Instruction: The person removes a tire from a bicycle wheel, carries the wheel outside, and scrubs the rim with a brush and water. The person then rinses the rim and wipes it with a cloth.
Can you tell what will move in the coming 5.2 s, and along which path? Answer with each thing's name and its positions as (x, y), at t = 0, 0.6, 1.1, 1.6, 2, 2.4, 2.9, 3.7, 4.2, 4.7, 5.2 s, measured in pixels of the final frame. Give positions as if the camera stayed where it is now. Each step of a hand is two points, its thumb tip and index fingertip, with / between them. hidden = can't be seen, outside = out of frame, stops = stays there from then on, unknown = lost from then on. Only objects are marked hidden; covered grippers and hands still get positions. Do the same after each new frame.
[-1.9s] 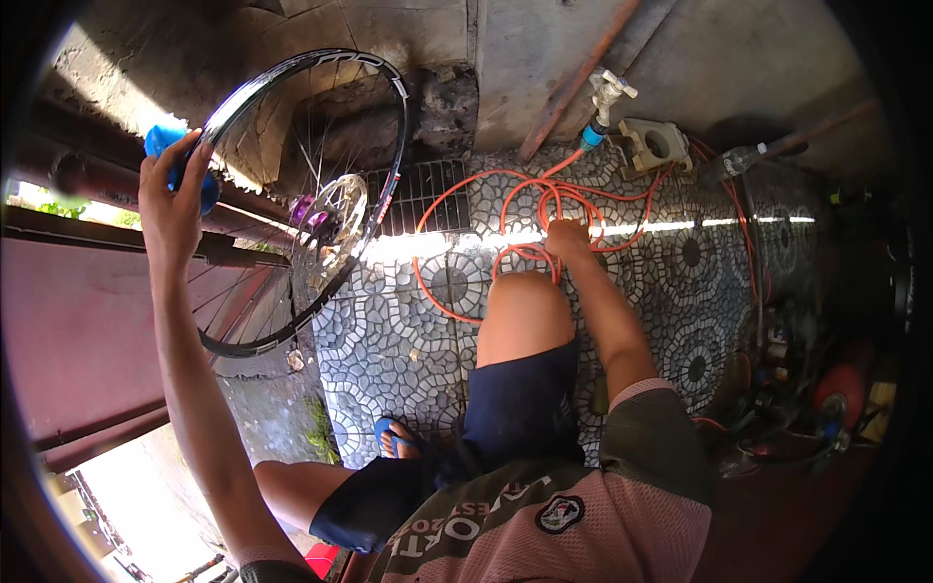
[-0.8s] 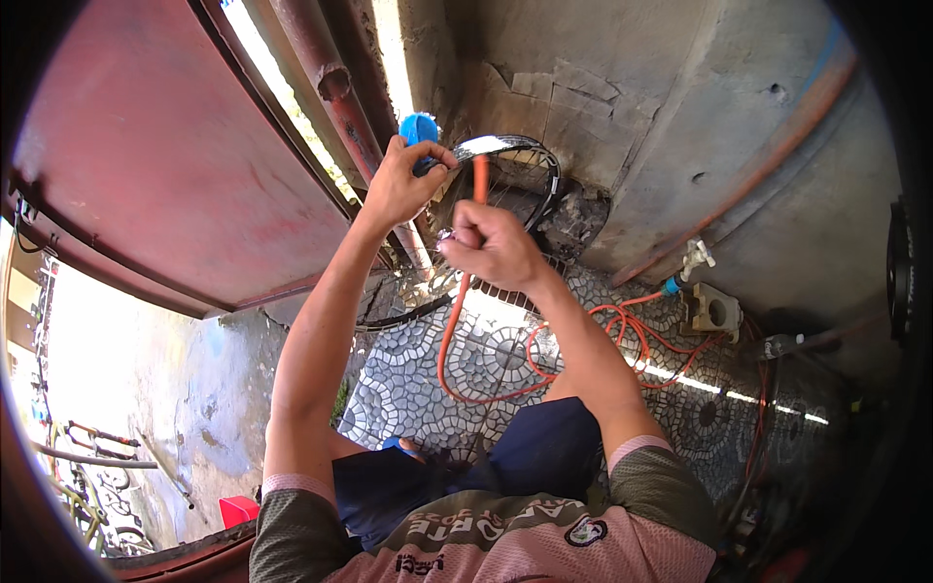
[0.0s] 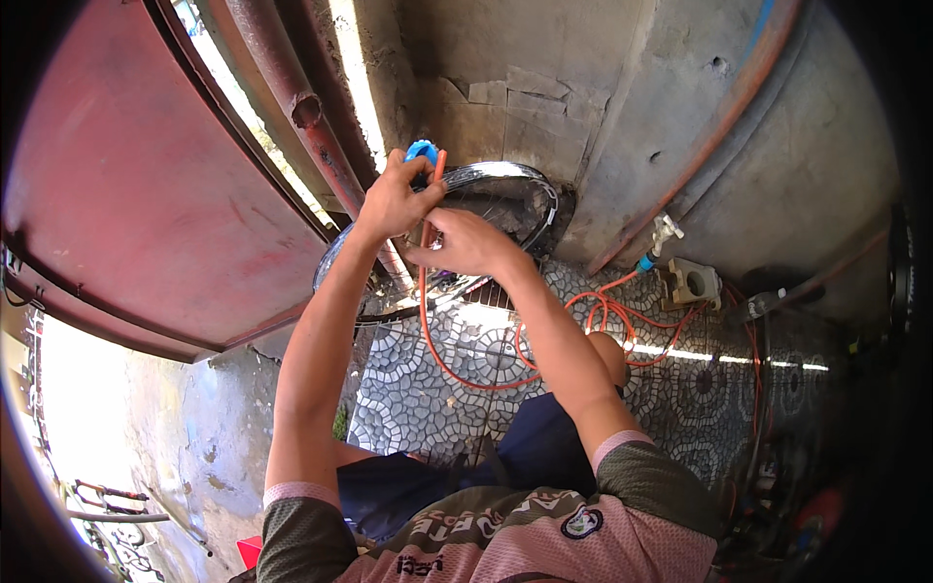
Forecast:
black bicycle wheel with purple hub: (449, 251) (437, 253) (442, 251) (441, 253) (439, 254) (433, 250) (431, 253) (439, 252) (442, 250) (412, 281) (398, 274)
blue scrub brush: (421, 156) (406, 156) (410, 152) (411, 146) (411, 143) (409, 139) (409, 136) (473, 106) (481, 111) (465, 160) (437, 162)
orange water hose: (466, 383) (460, 374) (466, 370) (466, 363) (467, 374) (464, 366) (461, 366) (467, 371) (449, 380) (443, 380) (427, 364)
left hand: (442, 187)/(429, 176) (428, 178)/(433, 150) (432, 173)/(436, 150) (448, 176)/(448, 155) (443, 165)/(440, 150) (435, 161)/(433, 148) (426, 165)/(422, 155) (458, 170)/(453, 153) (367, 227)/(368, 200) (427, 219)/(417, 188) (406, 217)/(397, 188)
right hand: (416, 256)/(428, 237) (641, 207)/(651, 221) (675, 232)/(679, 218) (429, 104)/(443, 126) (448, 107)/(454, 121) (437, 102)/(447, 123) (402, 144)/(401, 138) (484, 110)/(493, 116) (490, 116)/(498, 117) (458, 154)/(480, 149) (425, 159)/(450, 165)

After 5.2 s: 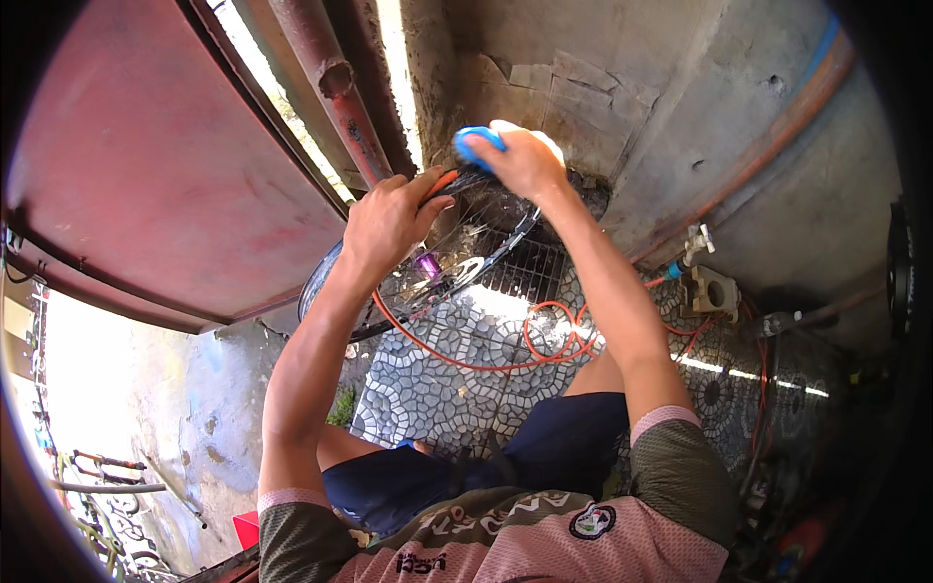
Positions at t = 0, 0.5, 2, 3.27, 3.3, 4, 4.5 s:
black bicycle wheel with purple hub: (429, 264) (437, 255) (435, 261) (438, 258) (441, 258) (445, 258) (450, 252)
blue scrub brush: (478, 144) (538, 147) (488, 131) (492, 141) (511, 139) (494, 139) (517, 133)
left hand: (443, 203)/(434, 169) (457, 186)/(447, 157) (454, 165)/(444, 146) (452, 173)/(448, 151) (455, 170)/(450, 148) (471, 170)/(463, 150) (376, 221)/(381, 186)
right hand: (467, 140)/(491, 148) (527, 138)/(541, 151) (472, 192)/(465, 127) (501, 139)/(513, 139) (513, 133)/(524, 135) (501, 143)/(512, 137) (524, 140)/(534, 128)

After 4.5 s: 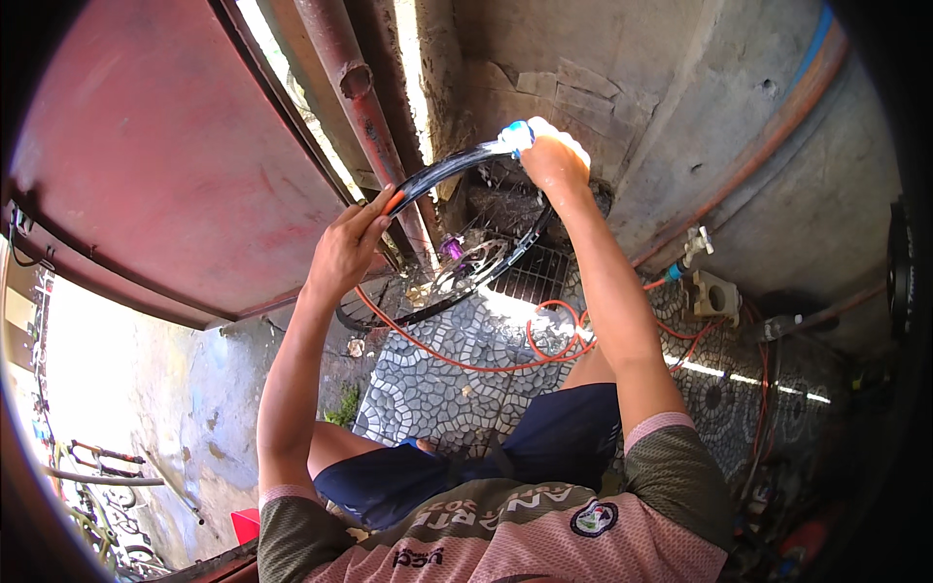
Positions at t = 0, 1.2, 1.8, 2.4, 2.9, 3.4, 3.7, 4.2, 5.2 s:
black bicycle wheel with purple hub: (453, 249) (469, 242) (478, 233) (460, 244) (464, 238) (463, 238) (444, 245) (454, 244) (472, 254)
blue scrub brush: (516, 138) (517, 139) (554, 130) (511, 136) (528, 133) (527, 129) (534, 144) (517, 119) (538, 138)
orange water hose: (455, 363) (476, 354) (465, 360) (475, 348) (478, 344) (480, 346) (467, 347) (472, 354) (466, 364)
left hand: (384, 219)/(388, 186) (494, 166)/(489, 147) (406, 213)/(403, 179) (487, 163)/(482, 148) (491, 153)/(477, 153) (489, 148)/(475, 147) (451, 162)/(448, 142) (475, 154)/(472, 143) (468, 181)/(462, 154)
right hand: (523, 145)/(532, 134) (524, 142)/(539, 139) (555, 128)/(565, 126) (515, 136)/(527, 131) (532, 130)/(540, 136) (529, 123)/(540, 129) (535, 142)/(542, 139) (504, 157)/(504, 129) (520, 137)/(531, 135)

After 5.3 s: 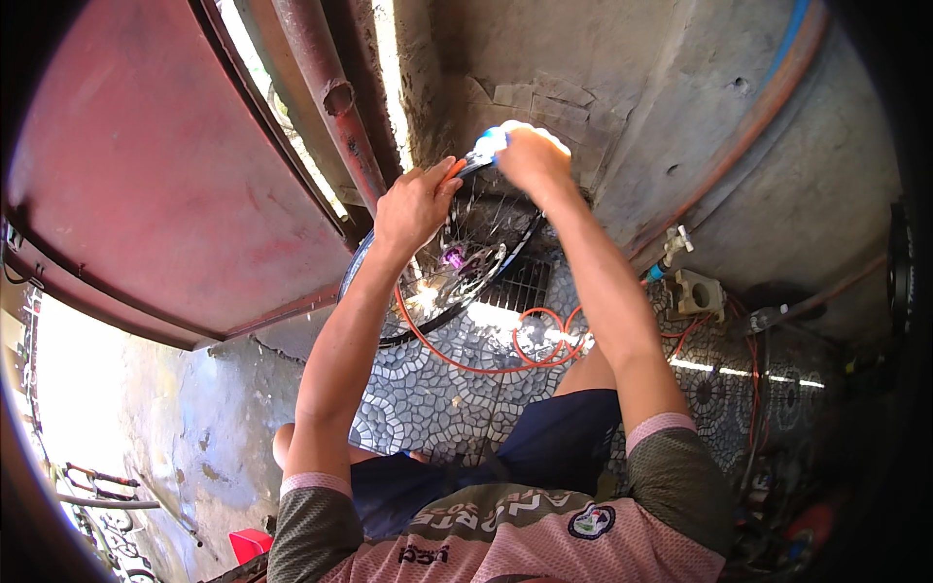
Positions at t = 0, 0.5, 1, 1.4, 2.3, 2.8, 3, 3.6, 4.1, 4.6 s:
black bicycle wheel with purple hub: (455, 257) (454, 256) (453, 257) (461, 257) (463, 257) (443, 271) (430, 277) (443, 267) stops
blue scrub brush: (493, 143) (510, 144) (478, 152) (519, 147) (534, 132) (535, 140) (468, 168) (520, 153) (507, 154) (559, 178)
left hand: (454, 185)/(445, 161) (454, 181)/(447, 160) (461, 181)/(452, 158) (468, 182)/(460, 158) (422, 218)/(418, 187) (421, 226)/(412, 194) (437, 208)/(427, 180) (449, 194)/(439, 169) (453, 190)/(444, 166) (455, 201)/(448, 173)
right hand: (491, 150)/(502, 148) (506, 141)/(521, 148) (492, 149)/(505, 148) (514, 147)/(524, 146) (514, 173)/(517, 147) (536, 153)/(546, 124) (473, 166)/(487, 160) (505, 150)/(518, 153) (516, 158)/(529, 162) (553, 174)/(564, 167)

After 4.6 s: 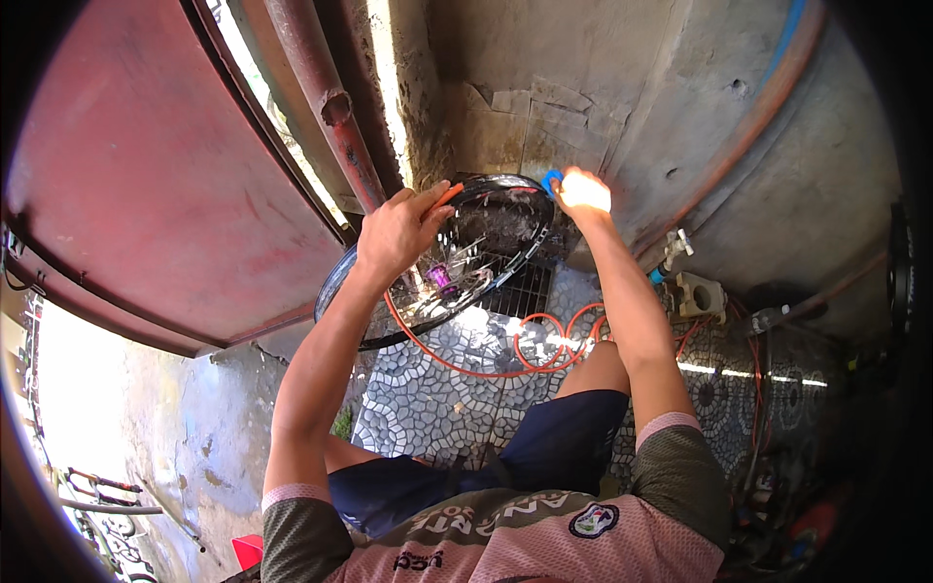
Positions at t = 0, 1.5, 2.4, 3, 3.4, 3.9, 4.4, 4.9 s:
blue scrub brush: (553, 184) (536, 176) (517, 157) (475, 159) (506, 149) (511, 146) (475, 157) (470, 166)
orange water hose: (452, 369) (452, 381) (455, 363) (452, 368) (451, 373) (443, 393) (444, 387) (445, 381)
left hand: (449, 210)/(441, 182) (428, 228)/(421, 198) (446, 205)/(440, 180) (444, 200)/(436, 175) (448, 208)/(440, 183) (370, 283)/(361, 251) (412, 221)/(402, 191) (431, 210)/(428, 182)
right hand: (547, 180)/(558, 173) (524, 171)/(534, 177) (517, 158)/(526, 156) (483, 166)/(496, 165) (502, 188)/(495, 159) (506, 191)/(502, 166) (473, 155)/(480, 128) (480, 166)/(491, 161)

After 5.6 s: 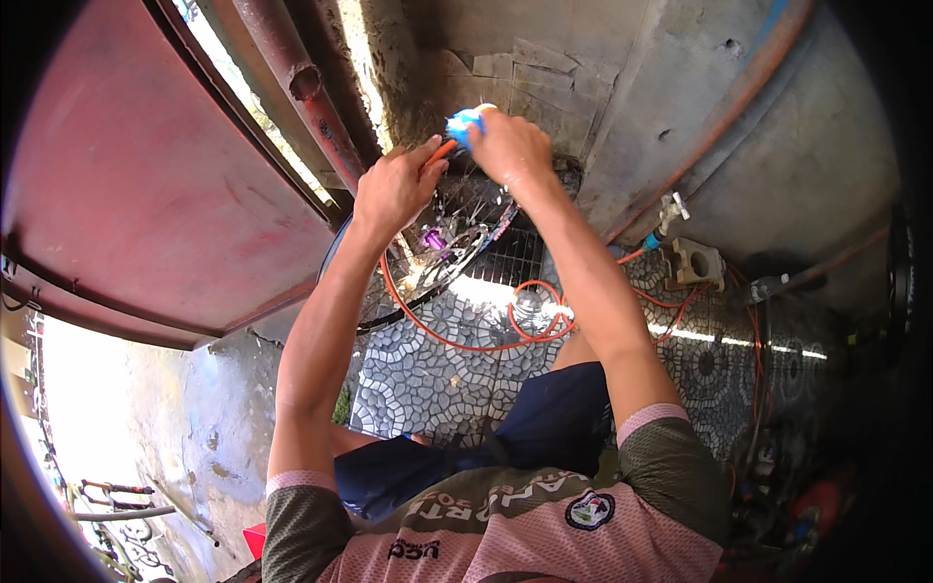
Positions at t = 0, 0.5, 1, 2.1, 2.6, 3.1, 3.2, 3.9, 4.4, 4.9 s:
black bicycle wheel with purple hub: (433, 239) (443, 235) (451, 231) (428, 246) (428, 238) (439, 222) (430, 227) (422, 229) (424, 224) (427, 219)
blue scrub brush: (466, 127) (490, 103) (525, 105) (538, 138) (565, 289) (543, 310) stops
orange water hose: (450, 345) (458, 349) (444, 366) (439, 357) (444, 351) (437, 369) (430, 370) (412, 387) (461, 378) (471, 380)
left hand: (444, 167)/(437, 140) (456, 166)/(450, 138) (365, 254)/(351, 221) (397, 191)/(390, 163) (421, 163)/(415, 137) (438, 132)/(427, 116) (422, 132)/(405, 123) (415, 149)/(376, 162) (350, 140)/(348, 147) (322, 146)/(326, 169)
right hand: (486, 130)/(498, 127) (487, 158)/(482, 133) (523, 149)/(512, 120) (539, 137)/(549, 135) (563, 268)/(572, 272) (395, 221)/(408, 201) (433, 233)/(444, 222) (388, 325)/(388, 331) (401, 297)/(398, 325) (406, 250)/(401, 277)

